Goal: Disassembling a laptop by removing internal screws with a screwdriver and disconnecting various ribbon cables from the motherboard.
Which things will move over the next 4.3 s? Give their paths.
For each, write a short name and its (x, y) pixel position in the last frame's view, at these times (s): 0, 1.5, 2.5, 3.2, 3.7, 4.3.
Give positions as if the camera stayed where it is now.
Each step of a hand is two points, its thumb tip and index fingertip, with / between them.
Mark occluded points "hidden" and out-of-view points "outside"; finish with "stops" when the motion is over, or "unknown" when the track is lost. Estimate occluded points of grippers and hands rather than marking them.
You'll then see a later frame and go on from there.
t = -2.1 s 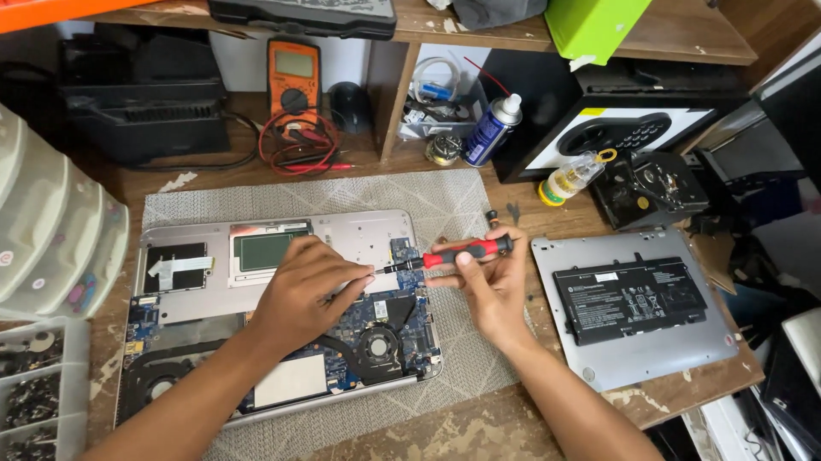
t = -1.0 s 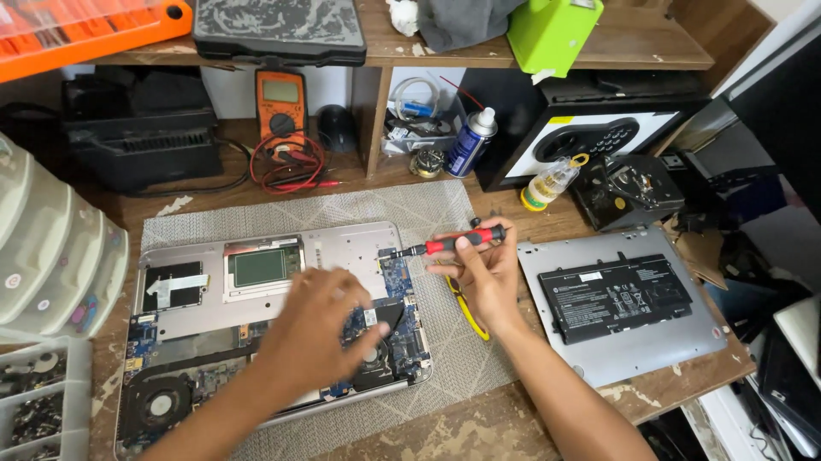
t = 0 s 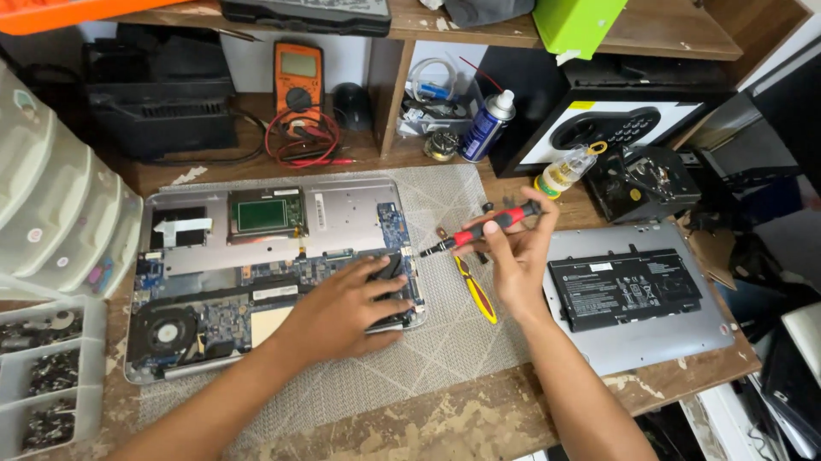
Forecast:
red and black screwdriver: (477, 232) (450, 274) (447, 275) (450, 272) (447, 280) (448, 272)
right hand: (492, 223)/(528, 191) (446, 283)/(472, 257) (440, 291)/(460, 257) (441, 289)/(466, 261) (437, 297)/(462, 273) (436, 289)/(468, 266)

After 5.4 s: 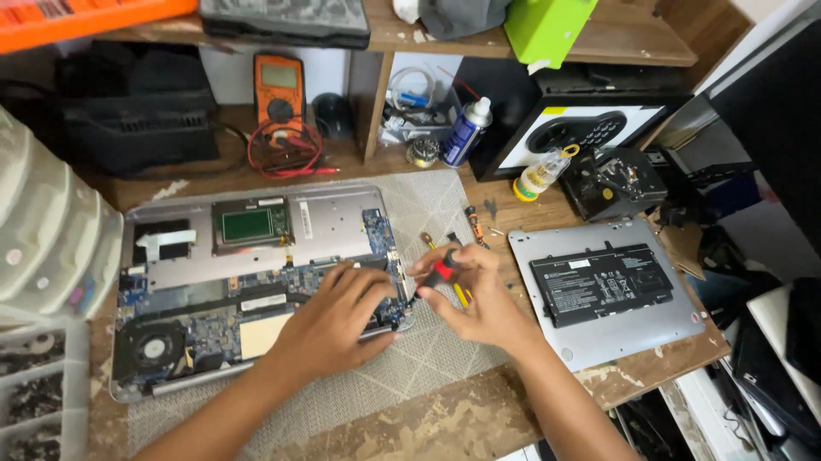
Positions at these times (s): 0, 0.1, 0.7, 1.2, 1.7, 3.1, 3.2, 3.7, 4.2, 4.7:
red and black screwdriver: (439, 271) (434, 281) (432, 287) (437, 282) (434, 290) (434, 293) (438, 287) (424, 288) (427, 290) (431, 285)
left hand: (394, 339)/(396, 295) (392, 331)/(396, 295) (389, 336)/(384, 337) (387, 333)/(386, 334) (380, 328)/(393, 328) (385, 332)/(386, 324) (383, 330)/(384, 322) (386, 338)/(390, 327) (389, 338)/(398, 325) (388, 337)/(395, 322)
right hand: (420, 290)/(450, 254) (425, 299)/(451, 268) (417, 296)/(454, 270) (424, 297)/(461, 257) (415, 298)/(456, 273) (416, 304)/(453, 278) (420, 298)/(463, 272) (413, 302)/(442, 269) (407, 303)/(443, 270) (410, 295)/(451, 259)

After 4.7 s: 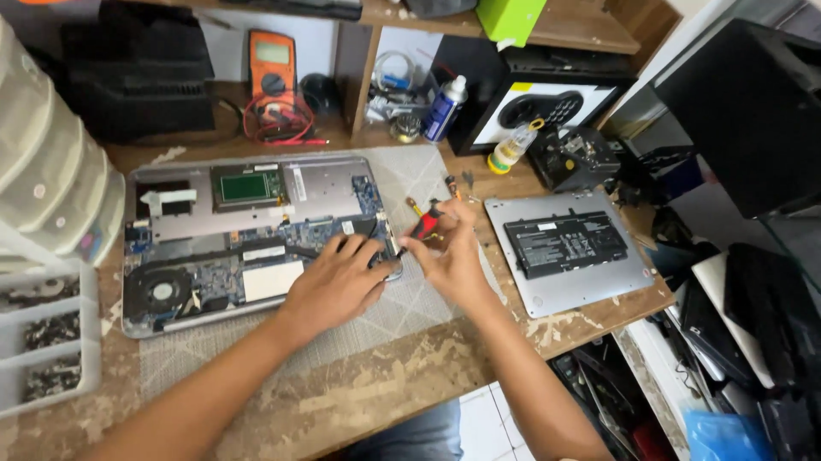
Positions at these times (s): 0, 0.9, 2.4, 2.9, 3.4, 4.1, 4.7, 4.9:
red and black screwdriver: (419, 232) (412, 219) (420, 212) (419, 210) (418, 211) (428, 200) (436, 192) (431, 197)
left hand: (381, 284)/(386, 272) (384, 267)/(385, 263) (373, 254)/(384, 257) (371, 261)/(385, 258) (381, 264)/(380, 261) (383, 262)/(382, 261) (389, 245)/(381, 231) (389, 250)/(384, 235)
right hand: (401, 242)/(436, 208) (417, 233)/(423, 207) (410, 240)/(431, 191) (421, 226)/(428, 191) (417, 230)/(426, 187) (423, 216)/(445, 165) (441, 190)/(466, 153) (435, 196)/(459, 158)

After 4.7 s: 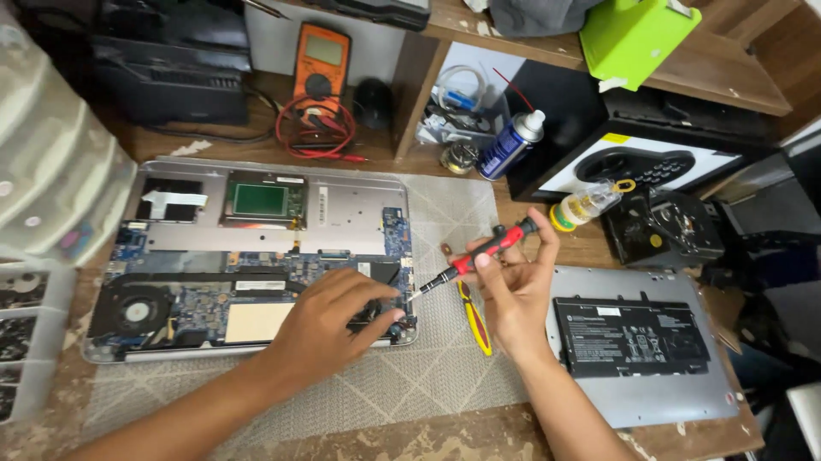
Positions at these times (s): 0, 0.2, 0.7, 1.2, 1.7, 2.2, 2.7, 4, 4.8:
red and black screwdriver: (476, 257) (468, 260) (462, 259) (473, 246) (471, 247) (468, 247) (467, 248) (488, 252) (492, 252)
left hand: (400, 317)/(395, 296) (399, 321)/(398, 303) (388, 302)/(392, 294) (335, 205)/(342, 207) (332, 207)/(348, 201) (330, 219)/(363, 207) (331, 210)/(347, 212) (413, 271)/(403, 229) (404, 323)/(410, 316)
right hand: (482, 258)/(526, 215) (473, 262)/(514, 218) (468, 262)/(514, 221) (473, 257)/(518, 214) (472, 255)/(513, 218) (467, 256)/(508, 218) (465, 258)/(504, 218) (494, 259)/(542, 222) (502, 254)/(544, 223)

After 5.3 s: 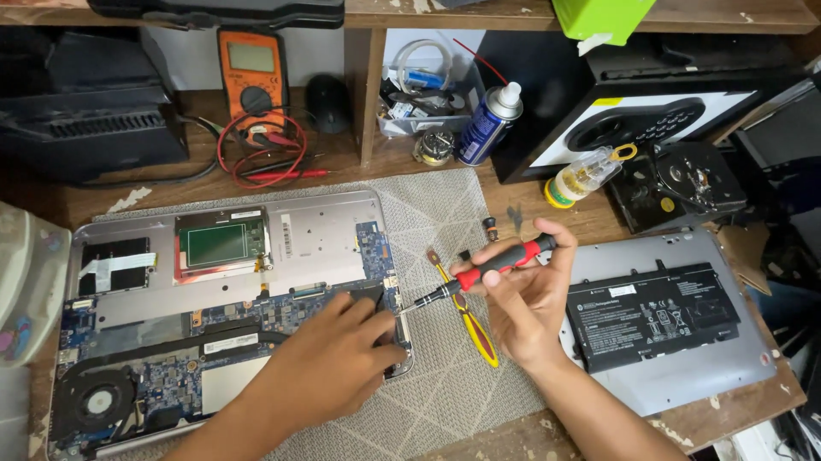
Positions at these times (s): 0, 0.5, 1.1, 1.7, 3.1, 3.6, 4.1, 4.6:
red and black screwdriver: (480, 271) (483, 287) (473, 296) (463, 307) (418, 358) (416, 360) (423, 339) (423, 354)
left hand: (380, 371)/(394, 361) (387, 378)/(391, 371) (372, 373)/(389, 371) (398, 385)/(403, 357) (383, 422)/(408, 361) (388, 414)/(413, 358) (386, 419)/(409, 358) (379, 398)/(363, 420)
right hand: (488, 277)/(534, 229) (479, 297)/(540, 247) (462, 310)/(526, 260) (447, 325)/(502, 280) (405, 381)/(432, 359) (415, 369)/(434, 364) (399, 359)/(441, 326) (418, 363)/(442, 350)

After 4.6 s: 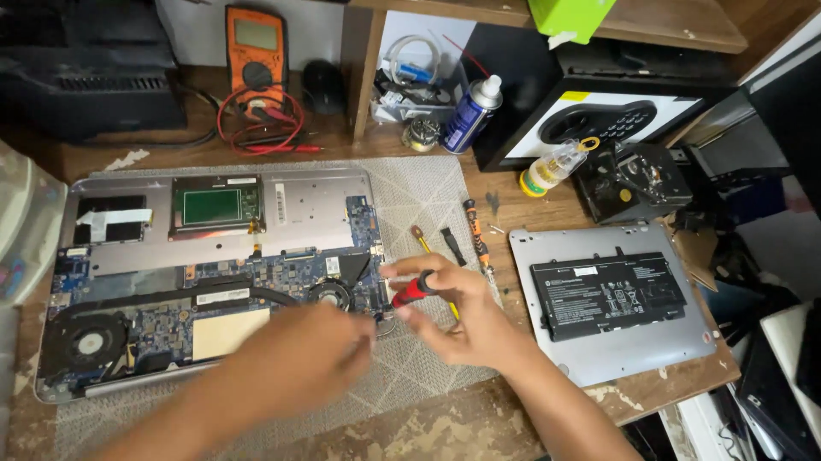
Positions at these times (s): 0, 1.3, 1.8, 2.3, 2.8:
red and black screwdriver: (409, 293) (412, 294) (413, 286) (410, 290) (411, 242)
left hand: (365, 348)/(349, 370) (363, 326)/(368, 316) (363, 331)/(363, 319) (367, 331)/(362, 316) (368, 342)/(349, 290)
right hand: (404, 307)/(427, 283) (401, 310)/(434, 279) (393, 301)/(436, 266) (390, 305)/(428, 271) (384, 245)/(409, 227)

